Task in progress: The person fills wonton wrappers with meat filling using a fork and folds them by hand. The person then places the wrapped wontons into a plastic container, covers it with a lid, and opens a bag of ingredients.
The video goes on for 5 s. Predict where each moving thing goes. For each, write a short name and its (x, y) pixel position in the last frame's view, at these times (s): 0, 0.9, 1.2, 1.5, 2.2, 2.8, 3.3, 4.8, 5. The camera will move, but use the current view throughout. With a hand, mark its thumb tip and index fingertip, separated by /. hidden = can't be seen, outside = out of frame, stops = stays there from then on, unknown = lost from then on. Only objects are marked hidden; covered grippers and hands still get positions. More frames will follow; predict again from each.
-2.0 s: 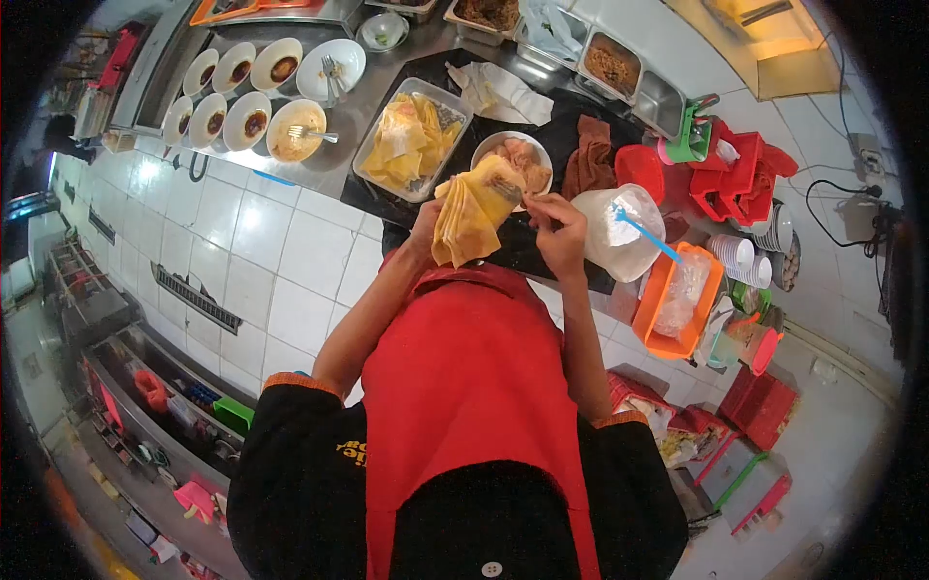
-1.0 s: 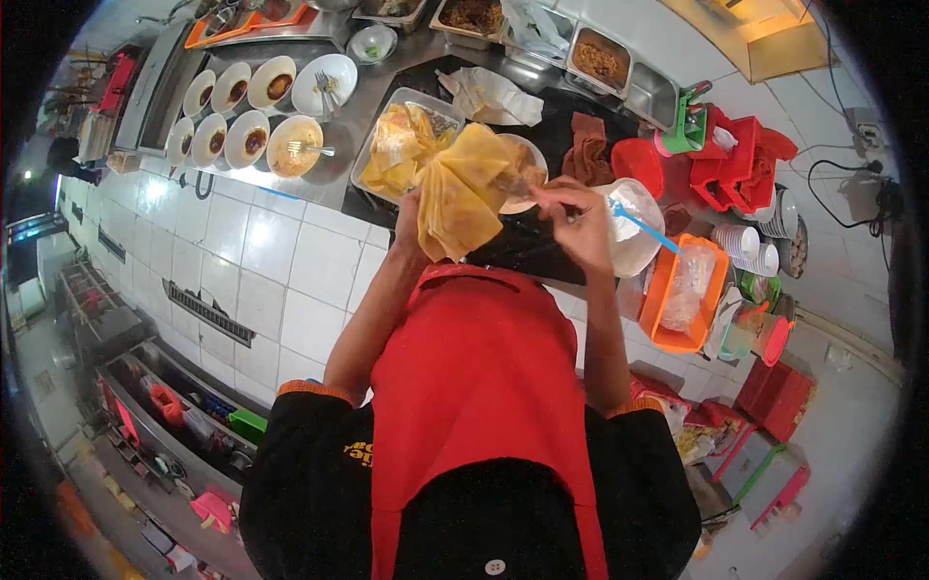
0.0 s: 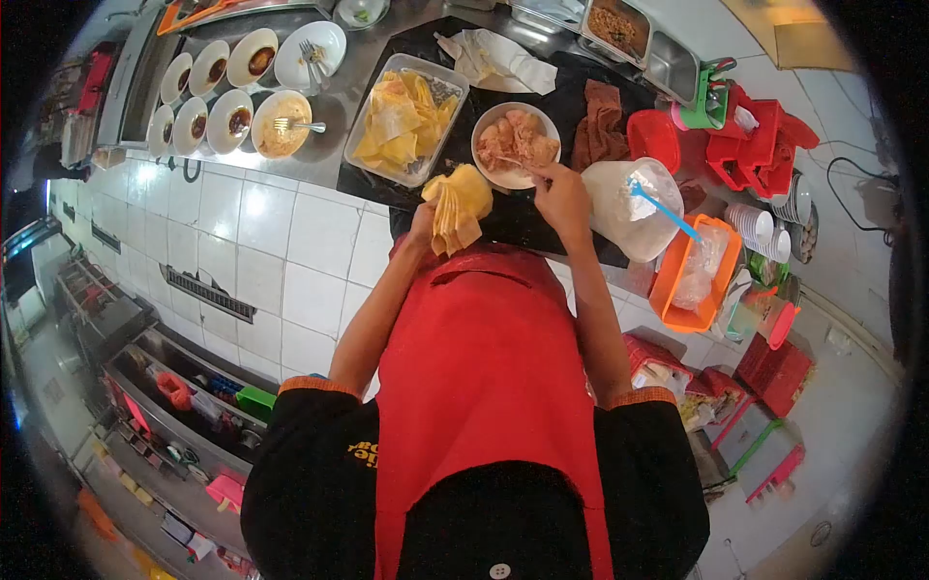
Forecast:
metal fork: (525, 167) (527, 186) (520, 172) (540, 169) (535, 163) (514, 172) (520, 178) (528, 171) (528, 174)
stack of yellow wonton wrappers: (467, 188) (468, 183) (481, 159) (473, 148) (479, 146) (455, 186) (467, 183) (473, 150) (462, 147)
bunch of folded wontons: (453, 222) (451, 226) (459, 213) (461, 202) (462, 204) (440, 225) (457, 218) (455, 212) (446, 211)
left hand: (441, 188)/(464, 190) (437, 185)/(465, 189) (444, 180)/(470, 177) (437, 184)/(461, 179) (445, 170)/(469, 163) (425, 193)/(449, 192) (448, 186)/(467, 187) (430, 182)/(457, 173) (414, 174)/(450, 166)
right hand: (534, 179)/(531, 170) (543, 196)/(535, 187) (540, 185)/(533, 176) (564, 183)/(552, 172) (551, 186)/(548, 170) (525, 184)/(519, 173) (536, 177)/(530, 172) (549, 185)/(530, 174) (552, 186)/(536, 174)

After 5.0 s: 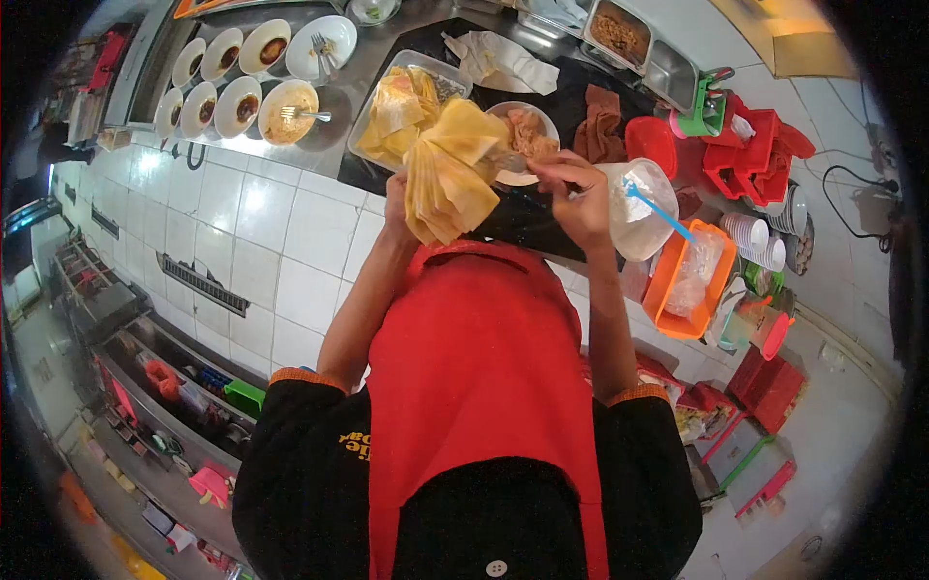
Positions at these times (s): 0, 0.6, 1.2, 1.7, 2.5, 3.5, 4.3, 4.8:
metal fork: (525, 164) (464, 195) (523, 169) (525, 183) (535, 165) (538, 173) (533, 172) (512, 173)
stack of yellow wonton wrappers: (463, 136) (468, 157) (473, 183) (467, 182) (492, 151) (501, 156) (481, 134) (488, 146)
bunch of folded wontons: (444, 197) (442, 208) (458, 216) (446, 217) (462, 204) (462, 210) (454, 204) (464, 207)
left hand: (415, 160)/(450, 154) (439, 178)/(459, 177) (447, 183)/(467, 191) (440, 184)/(462, 193) (439, 176)/(470, 174) (440, 177)/(469, 165) (415, 163)/(453, 155) (447, 174)/(472, 166)
right hand: (548, 177)/(534, 164) (468, 212)/(466, 191) (537, 179)/(531, 175) (543, 191)/(537, 185) (549, 183)/(546, 170) (557, 191)/(546, 178) (552, 179)/(538, 167) (506, 185)/(520, 167)

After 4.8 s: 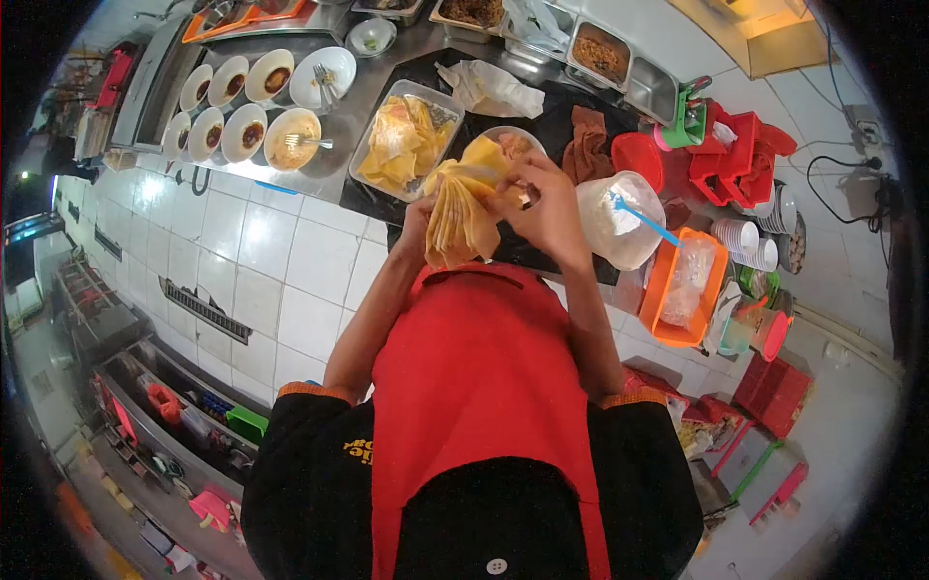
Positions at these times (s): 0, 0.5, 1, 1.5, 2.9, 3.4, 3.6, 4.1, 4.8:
metal fork: (501, 188) (529, 193) (526, 196) (520, 200) (539, 168) (540, 174) (548, 170) (492, 176) (526, 193)
stack of yellow wonton wrappers: (479, 167) (453, 213) (468, 209) (462, 204) (490, 155) (487, 144) (483, 142) (482, 152) (460, 204)
bunch of folded wontons: (459, 225) (432, 242) (445, 238) (439, 238) (456, 208) (455, 205) (451, 209) (463, 209) (437, 238)
left hand: (443, 193)/(466, 186) (422, 213)/(445, 211) (441, 211)/(457, 208) (436, 207)/(456, 208) (427, 174)/(456, 161) (432, 173)/(453, 153) (419, 169)/(446, 151) (436, 168)/(472, 169) (422, 208)/(443, 205)
right hand: (496, 199)/(509, 183) (541, 208)/(537, 196) (541, 204)/(539, 202) (537, 211)/(531, 201) (572, 193)/(549, 168) (562, 182)/(538, 164) (574, 183)/(556, 170) (500, 195)/(506, 178) (537, 203)/(538, 199)

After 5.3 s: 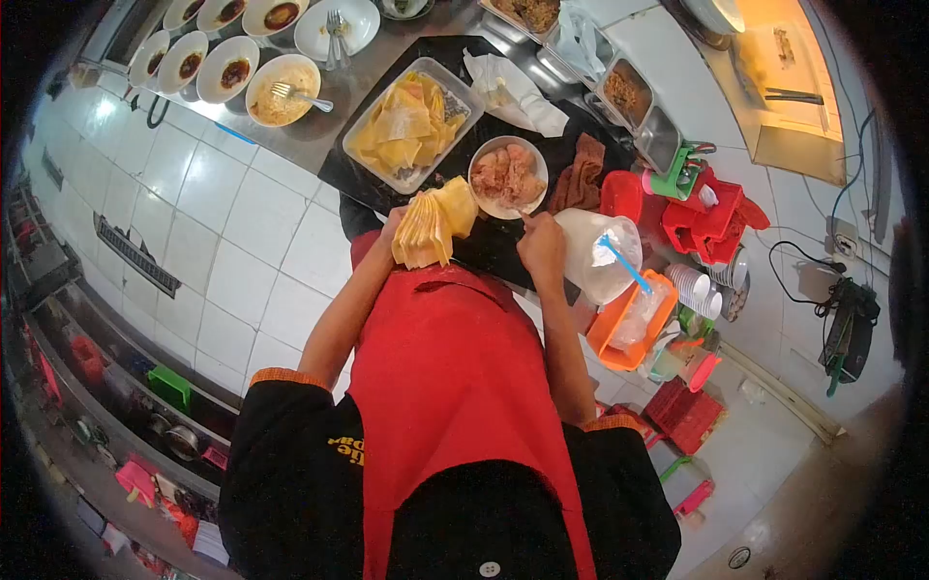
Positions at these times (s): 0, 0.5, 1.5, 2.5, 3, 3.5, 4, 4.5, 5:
metal fork: (521, 213) (527, 221) (564, 228) (525, 218) (517, 204) (514, 208) (519, 218) (552, 214) (518, 209)
stack of yellow wonton wrappers: (453, 206) (472, 202) (526, 186) (455, 200) (439, 199) (438, 197) (440, 194) (462, 181) (442, 188)
bunch of folded wontons: (421, 235) (435, 239) (480, 243) (417, 235) (405, 240) (405, 240) (405, 236) (425, 228) (406, 234)
left hand: (414, 198)/(437, 202) (429, 200)/(454, 200) (453, 195)/(494, 196) (405, 194)/(435, 199) (388, 198)/(420, 197) (389, 193)/(421, 200) (388, 191)/(421, 195) (411, 184)/(443, 189) (383, 188)/(418, 192)
right hand: (531, 219)/(534, 226) (542, 242)/(532, 229) (578, 243)/(574, 229) (538, 236)/(534, 221) (525, 214)/(521, 207) (519, 216)/(513, 205) (532, 226)/(526, 217) (567, 232)/(565, 221) (521, 225)/(519, 218)

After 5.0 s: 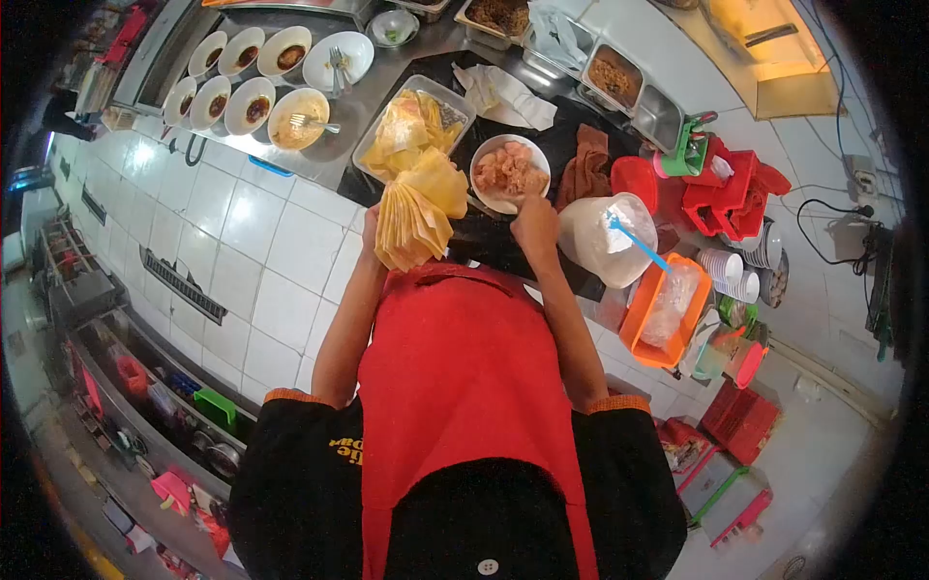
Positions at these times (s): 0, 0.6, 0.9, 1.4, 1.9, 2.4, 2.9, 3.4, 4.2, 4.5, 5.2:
metal fork: (520, 200) (516, 207) (523, 195) (543, 195) (530, 193) (537, 201) hidden hidden (513, 198) (513, 193) (517, 206)
stack of yellow wonton wrappers: (438, 184) (433, 190) (455, 186) (473, 167) (484, 162) (498, 169) (387, 165) (321, 136) (461, 207) stops
bunch of folded wontons: (409, 229) (410, 234) (429, 235) (441, 221) (448, 226) (464, 232) (428, 191) (406, 130) stops
left hand: (384, 189)/(416, 190) (387, 196)/(416, 195) (404, 199)/(434, 196) (410, 184)/(449, 186) (417, 196)/(448, 176) (446, 187)/(479, 187) (400, 165)/(421, 157) (296, 136)/(318, 118) (460, 191)/(466, 190) stops
right hand: (524, 215)/(523, 209) (527, 214)/(521, 205) (547, 212)/(535, 199) (568, 215)/(557, 200) (550, 203)/(538, 198) (522, 201)/(527, 179) (409, 211)/(422, 160) (434, 120)/(452, 89) (520, 209)/(515, 202) (522, 210)/(516, 199) (531, 217)/(527, 207)

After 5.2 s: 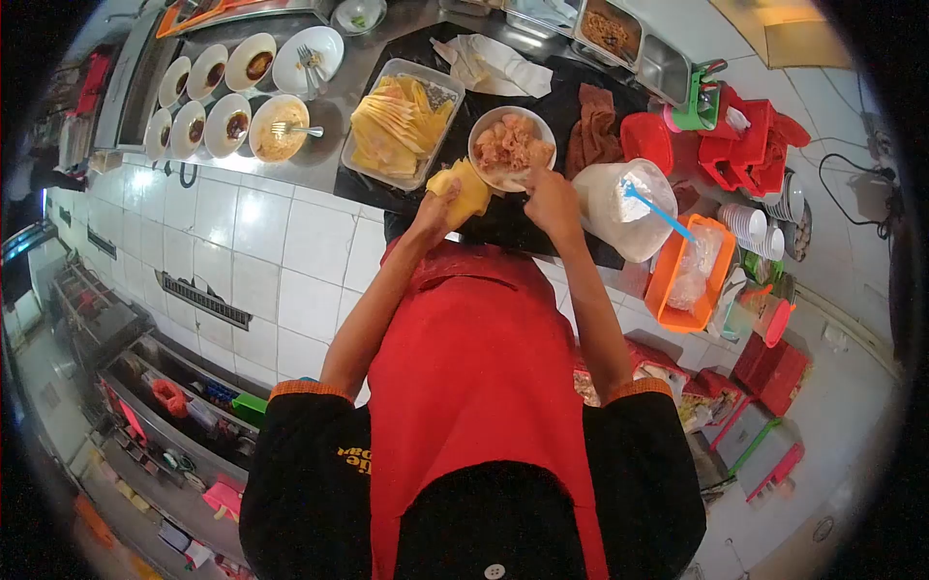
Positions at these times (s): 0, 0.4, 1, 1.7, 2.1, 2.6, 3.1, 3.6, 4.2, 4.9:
metal fork: (523, 184) (515, 175) (532, 174) (491, 172) (512, 185) (512, 167) (519, 172) (534, 172) (534, 168) (500, 195)
stack of yellow wonton wrappers: (459, 191) (468, 187) (467, 178) (472, 175) (438, 200) (458, 194) (457, 191) (459, 175) (448, 167) (434, 209)
left hand: (455, 179)/(462, 173) (451, 180)/(468, 166) (450, 177)/(458, 157) (461, 172)/(475, 164) (419, 185)/(444, 182) (443, 179)/(462, 177) (433, 179)/(456, 176) (441, 189)/(450, 176) (424, 167)/(457, 154) (418, 200)/(445, 196)
right hand: (540, 194)/(534, 184) (533, 193)/(523, 180) (557, 191)/(539, 177) (494, 197)/(508, 178) (525, 195)/(523, 186) (520, 180)/(517, 176) (539, 185)/(528, 173) (564, 184)/(548, 170) (561, 181)/(548, 166) (512, 199)/(508, 188)

